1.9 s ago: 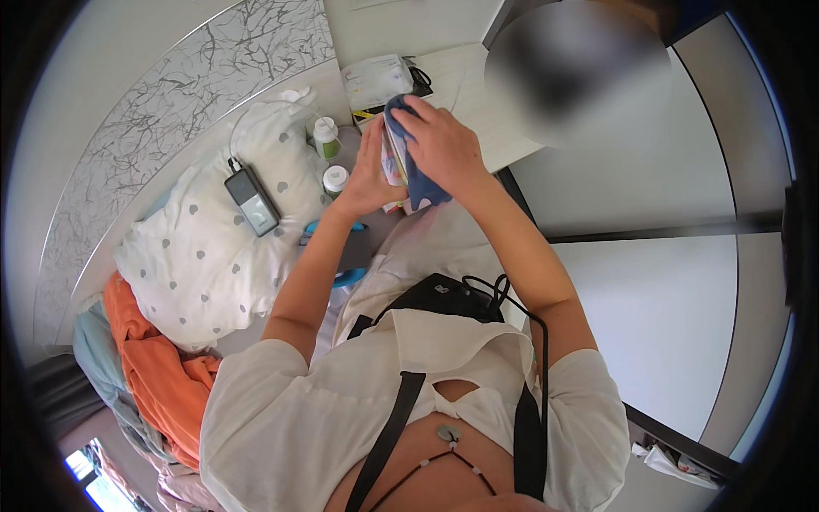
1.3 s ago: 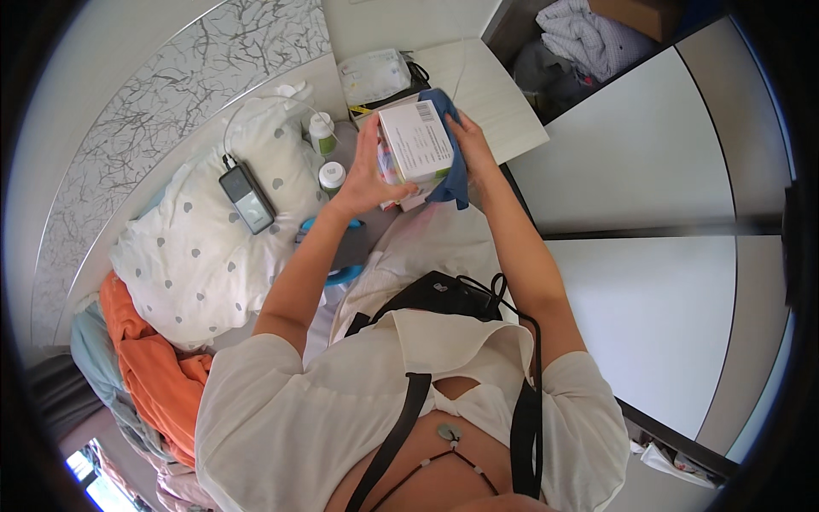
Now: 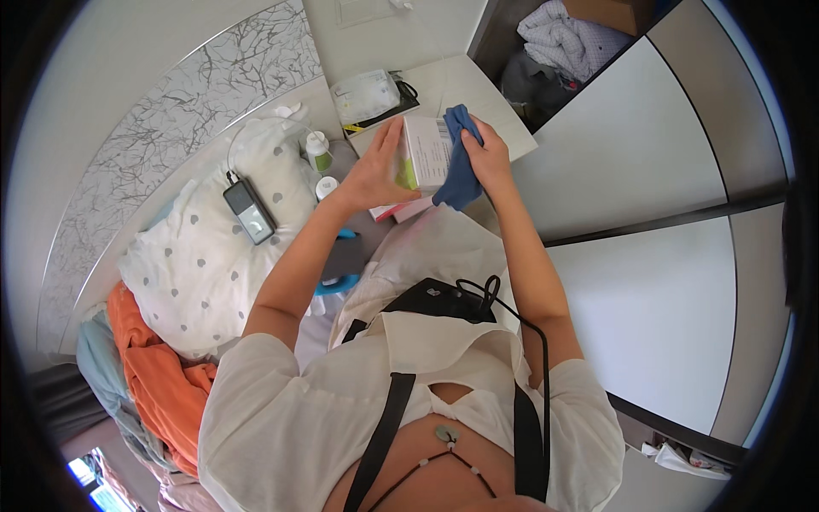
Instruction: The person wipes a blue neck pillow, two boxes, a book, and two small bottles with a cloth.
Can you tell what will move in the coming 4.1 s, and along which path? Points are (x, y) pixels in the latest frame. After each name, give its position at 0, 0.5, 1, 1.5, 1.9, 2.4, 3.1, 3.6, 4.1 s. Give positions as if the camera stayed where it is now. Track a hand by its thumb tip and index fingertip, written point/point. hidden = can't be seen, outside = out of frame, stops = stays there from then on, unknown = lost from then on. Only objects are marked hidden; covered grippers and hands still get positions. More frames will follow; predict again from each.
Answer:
white and green box: (424, 155) (402, 144) (413, 150) (383, 169) (390, 173) (380, 149) (391, 139) (401, 168) (393, 163)
blue cloth: (459, 160) (458, 158) (463, 165) (422, 180) (440, 190) (442, 194) (402, 189) (449, 158) (456, 192)
left hand: (416, 193)/(401, 115) (381, 162)/(379, 111) (417, 172)/(404, 113) (374, 193)/(358, 140) (370, 197)/(351, 149) (346, 168)/(341, 147) (356, 163)/(373, 165) (379, 179)/(364, 165) (381, 182)/(346, 144)
right hand: (463, 132)/(466, 115) (466, 133)/(461, 124) (468, 142)/(463, 131) (423, 155)/(423, 133) (445, 157)/(434, 159) (446, 166)/(438, 164) (417, 193)/(399, 171) (452, 139)/(454, 115) (453, 165)/(441, 150)

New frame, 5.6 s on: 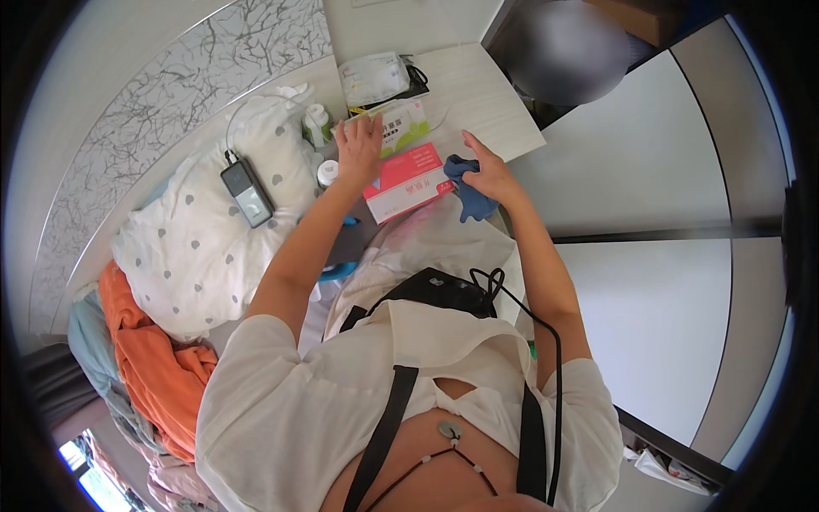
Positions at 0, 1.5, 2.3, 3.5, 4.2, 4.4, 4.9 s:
white and green box: (398, 129) (409, 168) stops
blue cloth: (470, 189) (488, 153) (438, 74) (474, 79) (426, 65) (429, 68) (458, 126)
left hand: (372, 154)/(379, 114) (393, 180)/(393, 147) (417, 119)/(418, 101) (414, 111)/(422, 100) (413, 111)/(421, 99) (403, 114)/(414, 101) (405, 104)/(412, 96)
right hand: (468, 174)/(467, 132) (487, 143)/(495, 128) (440, 104)/(431, 82) (476, 99)/(475, 81) (430, 87)/(416, 73) (434, 88)/(423, 74) (462, 145)/(451, 127)

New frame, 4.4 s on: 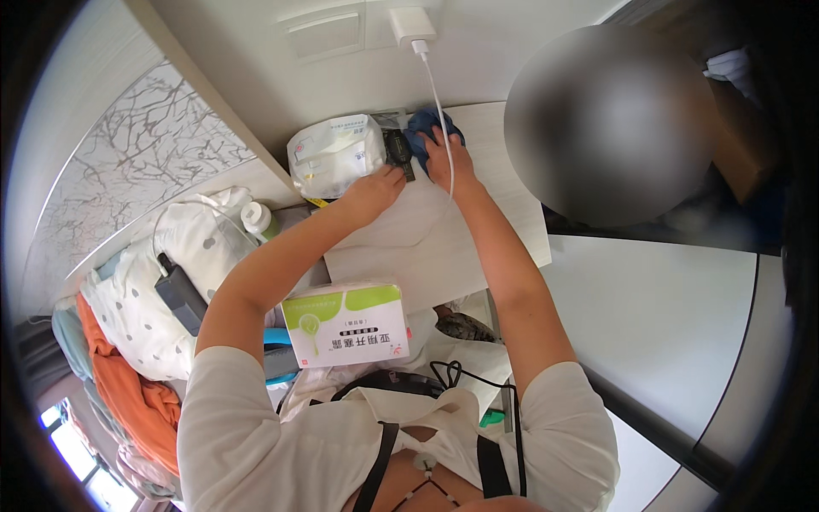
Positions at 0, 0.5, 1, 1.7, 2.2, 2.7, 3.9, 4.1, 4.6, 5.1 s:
white and green box: (346, 325) (346, 325) (348, 323) (356, 345) (403, 325) (491, 253) (487, 207) (489, 206) (482, 154) (483, 127)
blue cloth: (430, 132) (448, 220) (442, 271) (431, 296) stops
left hand: (380, 195)/(398, 178) (379, 197)/(391, 184) (292, 283)/(294, 261) (319, 330)/(326, 302) (340, 304)/(342, 273) (468, 250)/(447, 230) (476, 187)/(462, 156) (479, 166)/(464, 136) (464, 177)/(431, 150) (467, 157)/(441, 135)
right hand: (433, 157)/(421, 135) (448, 242)/(440, 216) (430, 282)/(424, 259) (408, 303)/(408, 283) (466, 285)/(457, 266) (521, 229)/(521, 221) (495, 240)/(487, 256) (482, 238)/(476, 261) (518, 200)/(523, 190) (486, 161)/(496, 155)

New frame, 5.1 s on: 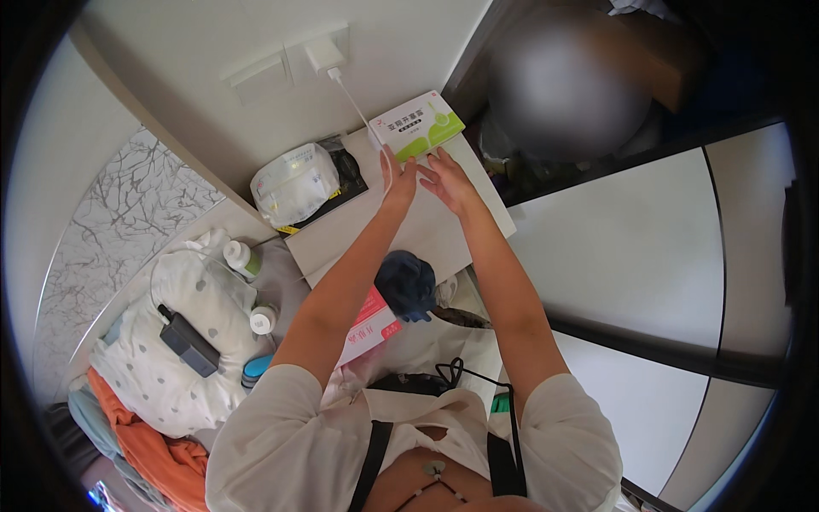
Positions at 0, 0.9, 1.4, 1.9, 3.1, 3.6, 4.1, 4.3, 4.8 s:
pink and white box: (369, 325) (369, 325) (369, 325) (346, 328) (465, 288) (462, 159) (429, 104) (430, 93) (399, 107)
left hand: (411, 158)/(384, 145) (431, 195)/(424, 182) (294, 333)/(289, 313) (327, 334)/(319, 313) (442, 227)/(444, 212) (426, 181)/(405, 163) (404, 136)/(405, 125) (401, 120)/(405, 107) (409, 219)/(418, 208)
right hand: (428, 157)/(439, 149) (437, 199)/(428, 192) (409, 281)/(405, 269) (398, 305)/(395, 294) (509, 290)/(487, 266) (493, 180)/(475, 169) (458, 140)/(453, 136) (458, 124)/(447, 121) (446, 202)/(435, 200)

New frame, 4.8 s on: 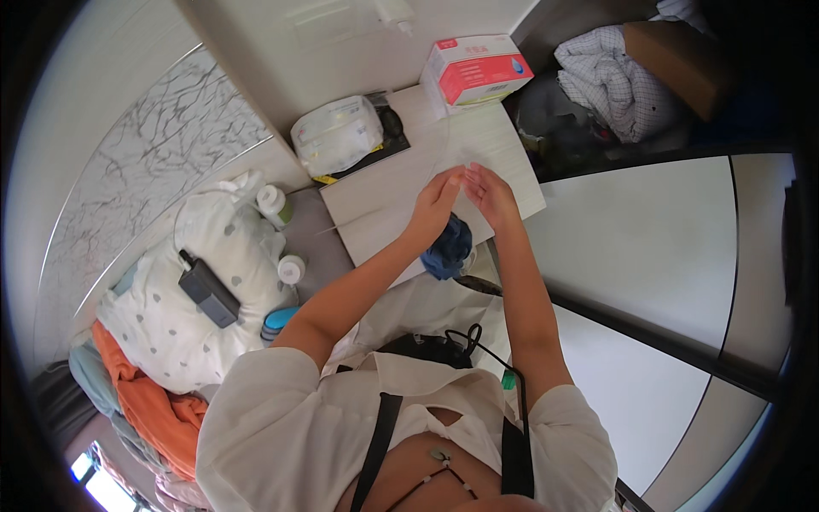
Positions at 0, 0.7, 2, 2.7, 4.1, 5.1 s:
white soft plastic pack: (337, 134) (337, 134) (350, 138) (397, 156) (465, 156) (465, 156)
black hair tie: (392, 123) (392, 123) (392, 123) hidden (400, 142) (440, 174)
gold foil sachet: hidden hidden hidden (330, 144) (345, 133) (367, 168)
green card: hidden hidden hidden (344, 151) (351, 143) (350, 178)
left hand: (453, 179)/(460, 170) (339, 176)/(319, 169) (346, 187)/(334, 176) (397, 210)/(387, 189) (354, 153)/(322, 130) (348, 172)/(352, 167)
right hand: (483, 168)/(472, 166) (420, 149)/(416, 144) (410, 158)/(405, 143) (455, 175)/(448, 163) (402, 143)/(404, 138) (449, 178)/(448, 166)

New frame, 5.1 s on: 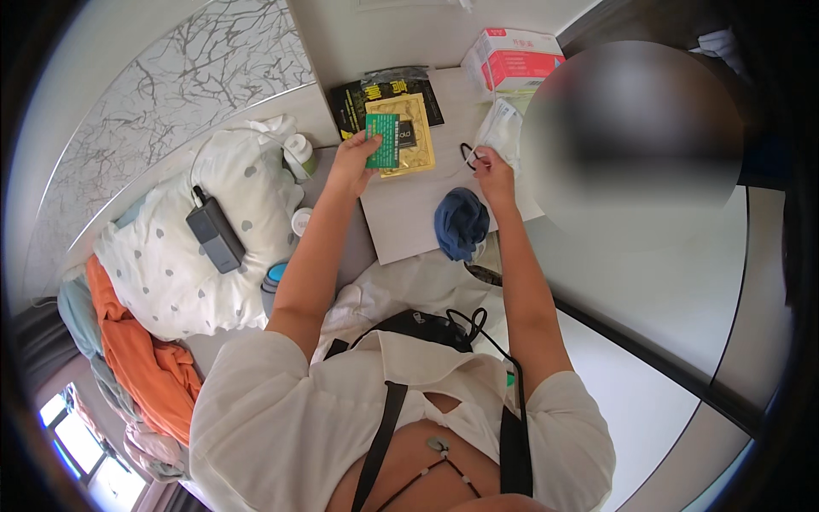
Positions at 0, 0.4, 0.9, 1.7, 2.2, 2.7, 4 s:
black hair tie: (468, 156) (525, 154) hidden hidden hidden hidden hidden
gold foil sachet: (401, 134) (393, 147) (363, 205) (350, 264) (347, 264) (350, 266) (356, 267)
green card: (381, 141) (372, 155) (289, 210) (320, 307) stops
left hand: (379, 137)/(384, 133) (367, 149)/(374, 142) (284, 197)/(293, 191) (334, 259)/(338, 247) (331, 257)/(332, 255) (333, 260)/(333, 259) (338, 258)/(337, 259)
right hand: (476, 162)/(477, 150) (524, 175)/(521, 164) (385, 207)/(390, 210) (375, 254)/(383, 250) (372, 253)/(380, 255) (374, 257)/(382, 253) (379, 258)/(387, 254)

